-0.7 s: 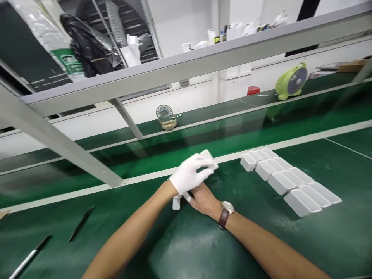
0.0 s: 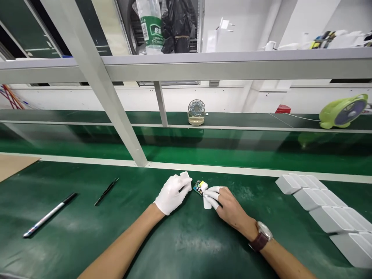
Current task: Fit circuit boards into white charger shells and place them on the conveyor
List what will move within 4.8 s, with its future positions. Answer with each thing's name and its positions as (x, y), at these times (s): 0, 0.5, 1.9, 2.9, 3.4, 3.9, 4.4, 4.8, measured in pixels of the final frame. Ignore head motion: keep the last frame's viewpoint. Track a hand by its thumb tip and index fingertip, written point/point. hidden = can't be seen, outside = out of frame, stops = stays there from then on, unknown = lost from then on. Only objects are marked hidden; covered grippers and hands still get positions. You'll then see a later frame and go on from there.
white charger shell: (186, 181) (195, 193) (195, 198) (195, 199) (195, 198) (198, 201) (195, 199) (200, 201)
circuit board with plug cap: (201, 188) (209, 191) (205, 197) (206, 198) (206, 196) (206, 200) (198, 192) (197, 190)
left hand: (188, 186)/(192, 182) (198, 208)/(191, 176) (195, 201)/(200, 184) (199, 203)/(202, 187) (201, 204)/(203, 188) (206, 215)/(204, 189) (200, 198)/(203, 191) (199, 193)/(201, 189)
right hand: (212, 199)/(204, 192) (218, 202)/(217, 182) (216, 208)/(211, 192) (216, 208)/(210, 192) (216, 207)/(211, 190) (211, 211)/(211, 192) (213, 207)/(205, 194) (211, 208)/(202, 197)

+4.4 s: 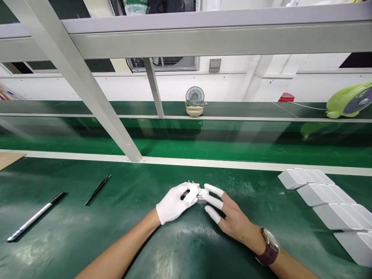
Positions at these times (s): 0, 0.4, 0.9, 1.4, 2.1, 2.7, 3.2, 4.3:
white charger shell: (192, 198) (198, 201) (202, 193) (201, 195) (203, 192) (204, 199) (203, 199) (197, 199)
circuit board with plug cap: (195, 191) (195, 189) (196, 187) (191, 193) (195, 189) (194, 194) (201, 184) (190, 196)
left hand: (198, 197)/(201, 189) (197, 193)/(199, 188) (188, 199)/(195, 181) (197, 202)/(197, 182) (193, 200)/(191, 176) (194, 198)/(197, 183) (206, 215)/(202, 185) (202, 209)/(199, 210)
right hand: (212, 208)/(204, 194) (209, 208)/(199, 197) (207, 204)/(198, 196) (206, 207)/(198, 195) (210, 201)/(202, 192) (207, 207)/(200, 194) (209, 193)/(200, 193) (210, 203)/(202, 192)

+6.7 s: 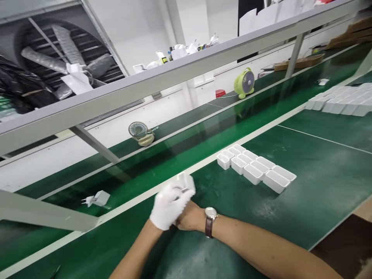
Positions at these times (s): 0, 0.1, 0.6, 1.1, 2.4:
white charger shell: (186, 184) (160, 192) (157, 221) (153, 218) (151, 230)
left hand: (190, 192)/(187, 200) (165, 197)/(162, 209) (155, 231)/(150, 242) (152, 228)/(144, 209) (155, 238)/(155, 216)

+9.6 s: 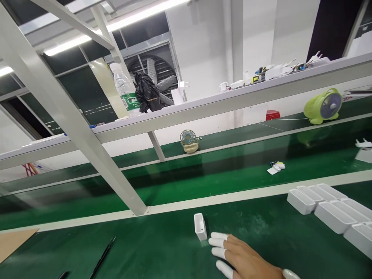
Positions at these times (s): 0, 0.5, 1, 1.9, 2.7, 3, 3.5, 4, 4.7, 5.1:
white charger shell: (200, 226) (200, 226) (200, 226) (199, 222) (200, 221) (200, 222) (202, 227) (207, 242) (209, 244) (208, 245)
circuit board with plug cap: (277, 167) (277, 167) (277, 167) (234, 175) (202, 223) (211, 237) (223, 245) (204, 266) (203, 256) (203, 253)
right hand: (222, 266)/(212, 252) (222, 264)/(214, 255) (220, 263)/(212, 251) (235, 177)/(241, 172) (225, 224)/(218, 202) (229, 239)/(223, 212) (232, 240)/(223, 220) (233, 259)/(220, 240) stops

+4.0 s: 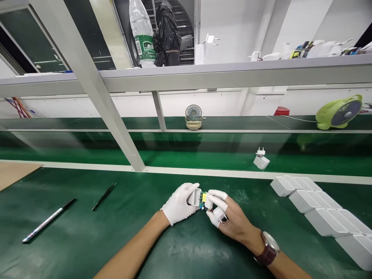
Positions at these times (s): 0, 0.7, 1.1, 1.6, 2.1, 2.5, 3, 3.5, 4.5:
circuit board with plug cap: (205, 201) (203, 197) (203, 196) (202, 195) (204, 192) (205, 191) stops

